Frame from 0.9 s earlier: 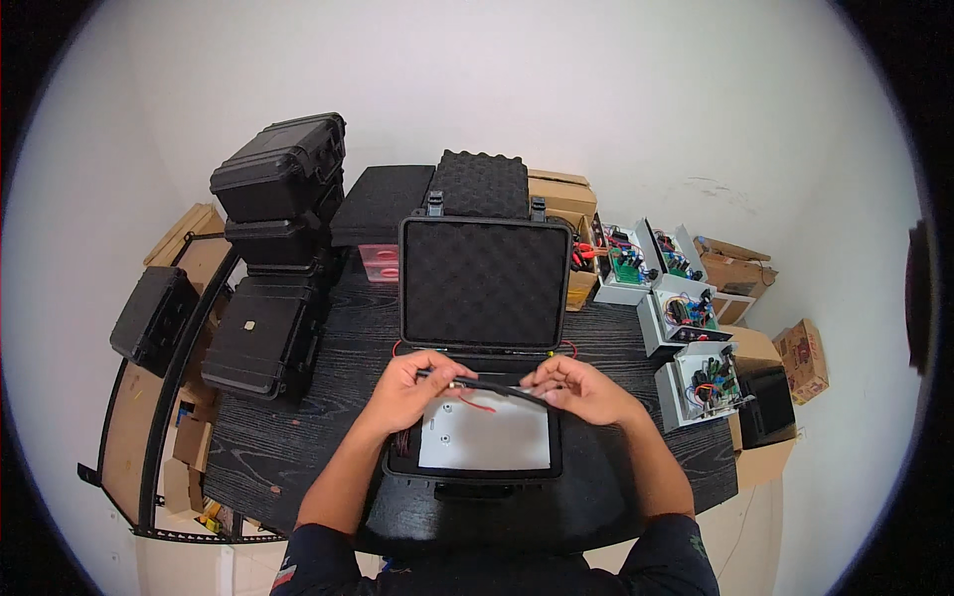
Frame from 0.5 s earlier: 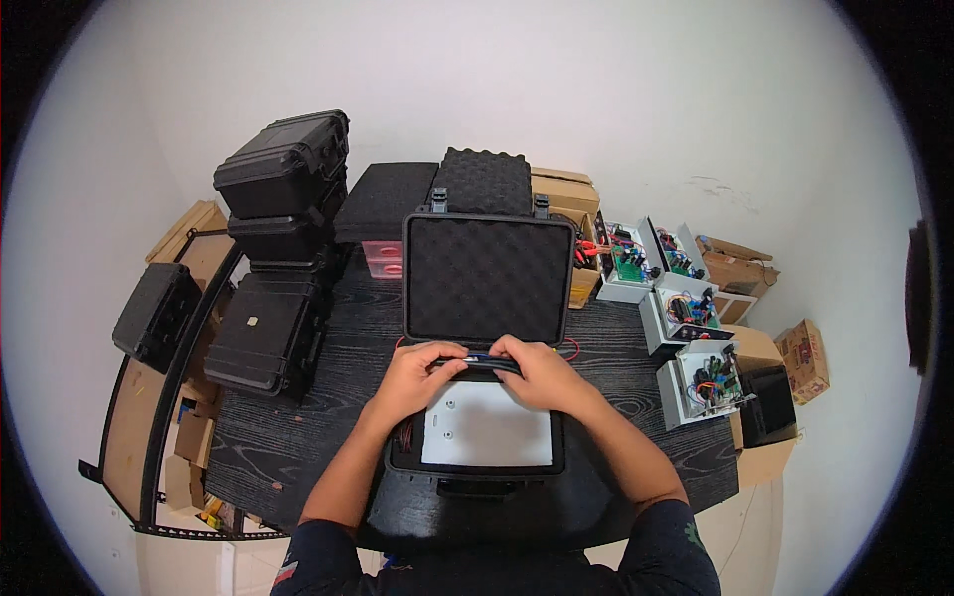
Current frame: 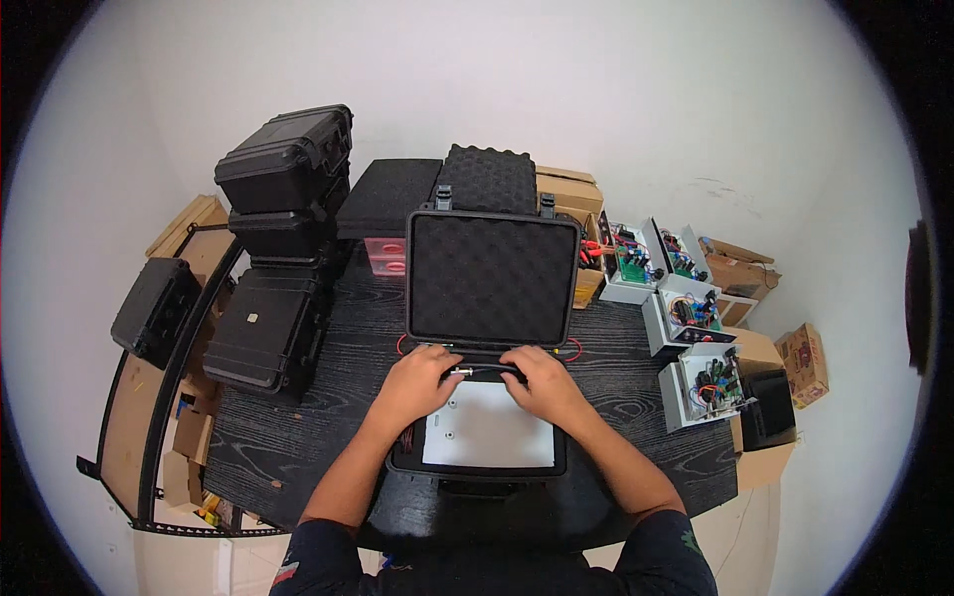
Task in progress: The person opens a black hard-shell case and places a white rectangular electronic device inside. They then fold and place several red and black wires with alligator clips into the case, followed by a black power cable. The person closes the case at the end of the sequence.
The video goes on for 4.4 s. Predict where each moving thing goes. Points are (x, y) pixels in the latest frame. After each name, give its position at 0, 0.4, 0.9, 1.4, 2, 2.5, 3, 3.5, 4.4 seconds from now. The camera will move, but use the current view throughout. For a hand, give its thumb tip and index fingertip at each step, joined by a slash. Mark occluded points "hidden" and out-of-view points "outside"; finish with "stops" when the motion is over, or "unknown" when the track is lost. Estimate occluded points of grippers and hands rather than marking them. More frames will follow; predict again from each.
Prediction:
black hard-shell case: (486, 346) (486, 346) (486, 346) (486, 346) (486, 346) (486, 346) (487, 347) (481, 411) (480, 419)
left hand: (458, 375)/(458, 359) (448, 362)/(451, 352) (442, 369)/(454, 364) (434, 362)/(443, 351) (446, 375)/(457, 359) (459, 399)/(455, 364) (457, 396)/(448, 342) (362, 451)/(364, 371) (424, 487)/(406, 433)
right hand: (510, 375)/(507, 357) (529, 368)/(523, 356) (538, 370)/(531, 362) (538, 366)/(536, 360) (527, 381)/(517, 369) (541, 350)/(541, 333) (569, 294)/(591, 255) (563, 460)/(569, 420) (523, 495)/(541, 460)

